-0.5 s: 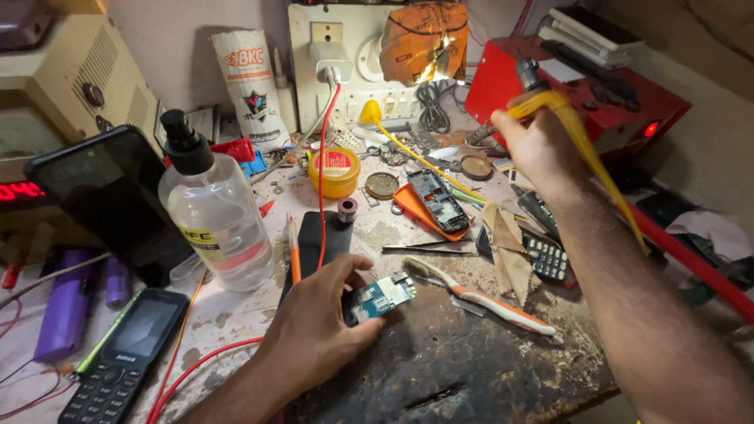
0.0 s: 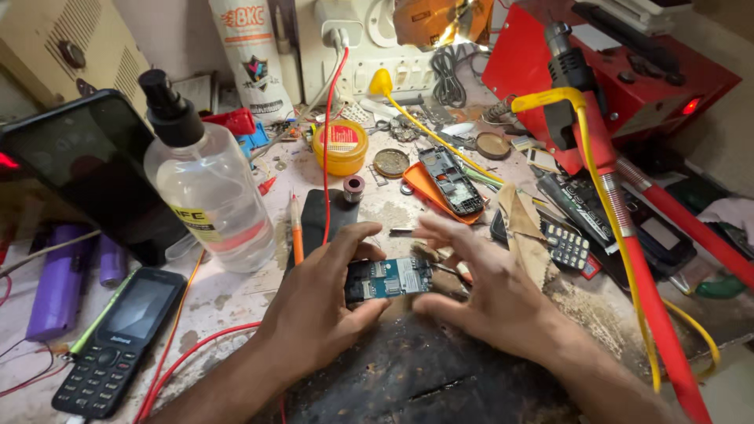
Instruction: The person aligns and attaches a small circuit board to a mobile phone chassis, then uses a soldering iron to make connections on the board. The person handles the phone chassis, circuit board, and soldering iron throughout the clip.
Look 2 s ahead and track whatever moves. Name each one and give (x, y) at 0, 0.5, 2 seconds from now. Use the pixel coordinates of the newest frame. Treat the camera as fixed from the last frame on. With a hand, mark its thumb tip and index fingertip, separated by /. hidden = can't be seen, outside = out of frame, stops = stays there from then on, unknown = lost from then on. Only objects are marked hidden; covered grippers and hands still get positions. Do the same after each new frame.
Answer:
small phone circuit board: (389, 279) (383, 245) (401, 261)
left hand: (382, 303)/(374, 225) (391, 271)/(340, 180) (360, 253)/(351, 207)
right hand: (423, 306)/(425, 220) (420, 279)/(429, 212) (422, 302)/(429, 254)

